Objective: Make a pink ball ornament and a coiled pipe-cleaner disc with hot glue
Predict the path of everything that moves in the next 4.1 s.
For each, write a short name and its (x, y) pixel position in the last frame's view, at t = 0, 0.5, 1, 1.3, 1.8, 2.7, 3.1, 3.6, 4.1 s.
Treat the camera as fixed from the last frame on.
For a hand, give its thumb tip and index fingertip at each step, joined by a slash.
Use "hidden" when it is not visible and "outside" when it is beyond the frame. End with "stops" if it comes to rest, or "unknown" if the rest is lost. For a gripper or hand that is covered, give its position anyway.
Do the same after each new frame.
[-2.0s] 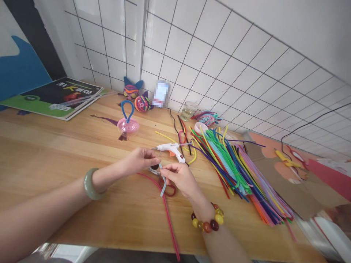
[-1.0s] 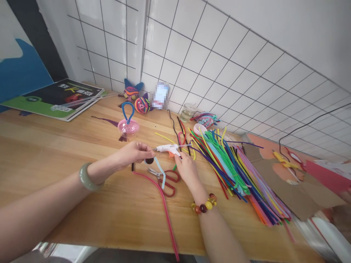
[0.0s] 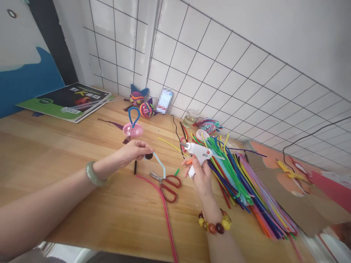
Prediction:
white hot glue gun: (199, 153) (182, 160) (178, 163) stops
right hand: (193, 158)/(187, 160) (176, 166)/(174, 168) (176, 168)/(175, 170) (175, 168)/(175, 166) stops

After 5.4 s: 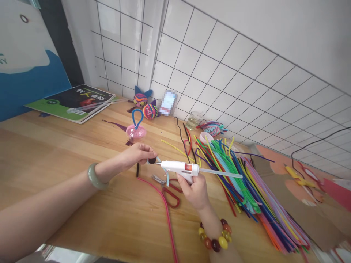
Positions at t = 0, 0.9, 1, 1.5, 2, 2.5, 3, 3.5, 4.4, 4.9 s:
coiled pipe-cleaner disc with black centre: (152, 159) (156, 166) (157, 167) (160, 170) stops
white hot glue gun: (181, 169) (183, 159) stops
left hand: (158, 155)/(155, 159) (162, 160)/(158, 165) (163, 162)/(160, 168) (167, 165)/(163, 170) stops
right hand: (179, 175)/(179, 172) (184, 164)/(181, 166) (183, 165)/(181, 166) (171, 176)/(167, 169) (168, 178)/(163, 174) (167, 178)/(161, 174) stops

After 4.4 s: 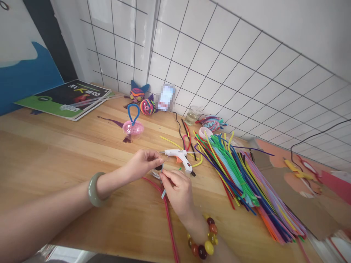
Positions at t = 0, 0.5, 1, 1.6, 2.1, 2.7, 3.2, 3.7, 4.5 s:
coiled pipe-cleaner disc with black centre: (159, 167) (159, 167) (159, 167) (159, 167) (160, 168) (163, 166) (170, 161) (173, 160) (202, 151)
left hand: (165, 161)/(162, 166) (164, 161)/(162, 166) (164, 161)/(162, 167) (165, 162)/(162, 168) (165, 163)/(163, 169) (164, 153)/(165, 167) (161, 151)/(158, 159) (149, 141)/(147, 151) (158, 148)/(156, 143)
right hand: (163, 174)/(159, 173) (163, 175)/(159, 173) (163, 175)/(159, 173) (164, 173)/(159, 173) (163, 173)/(159, 176) (166, 171)/(163, 175) (173, 167)/(169, 173) (175, 166)/(172, 170) (202, 157)/(200, 161)

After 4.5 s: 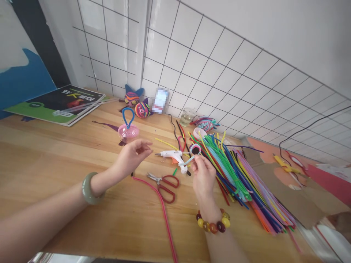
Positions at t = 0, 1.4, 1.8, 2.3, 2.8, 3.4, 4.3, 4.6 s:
coiled pipe-cleaner disc with black centre: (195, 150) (165, 164) (159, 168) (154, 168) (147, 155) (148, 150) (156, 165) (152, 155)
red-handled scissors: (164, 185) (164, 185) (164, 185) (164, 185) (164, 185) (168, 174) (176, 171) (169, 174)
left hand: (153, 150)/(151, 145) (162, 163)/(161, 165) (163, 166)/(163, 170) (160, 163)/(158, 168) (152, 150)/(150, 154) (150, 147)/(152, 146) (159, 159)/(160, 163) (153, 150)/(153, 153)
right hand: (196, 156)/(194, 160) (168, 170)/(166, 174) (162, 174)/(159, 179) (159, 174)/(155, 181) (169, 171)/(169, 177) (172, 183)/(167, 171) (166, 171)/(172, 162) (158, 174)/(163, 163)

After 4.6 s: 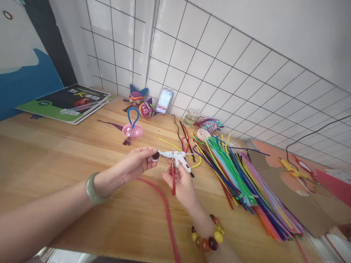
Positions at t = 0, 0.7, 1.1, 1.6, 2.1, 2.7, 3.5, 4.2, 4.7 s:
coiled pipe-cleaner disc with black centre: (156, 156) (161, 164) (161, 164) (160, 165) (161, 166) (160, 166) (158, 164) (157, 166) (164, 168)
red-handled scissors: (173, 175) (168, 180) (171, 182) (170, 181) (170, 182) (169, 184) (171, 179) (170, 190) (170, 190)
light blue pipe-cleaner offcut: hidden hidden hidden hidden hidden hidden (175, 177) (173, 190) (173, 190)
left hand: (157, 151)/(158, 153) (163, 158)/(163, 162) (162, 158)/(162, 164) (163, 160)/(162, 165) (164, 160)/(163, 165) (163, 159)/(163, 166) (160, 156)/(160, 162) (163, 159)/(162, 164) (166, 164)/(166, 168)
right hand: (162, 174)/(167, 164) (157, 183)/(160, 169) (161, 180)/(159, 169) (161, 183)/(161, 177) (161, 180)/(160, 173) (163, 179)/(160, 177) (165, 175)/(165, 171) (172, 177)/(167, 176) (166, 169)/(164, 170)

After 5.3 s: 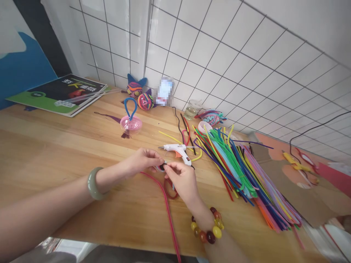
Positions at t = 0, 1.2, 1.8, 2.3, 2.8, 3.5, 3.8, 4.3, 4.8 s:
coiled pipe-cleaner disc with black centre: (163, 166) (166, 165) (163, 167) (165, 164) (163, 165) (161, 168) (161, 168) (170, 159) (168, 159)
right hand: (166, 166)/(163, 166) (170, 163)/(167, 160) (167, 166)/(164, 162) (169, 163)/(167, 160) (168, 165)/(165, 161) (166, 165)/(163, 168) (166, 167)/(163, 170) (175, 159)/(172, 162) (172, 160)/(169, 164)

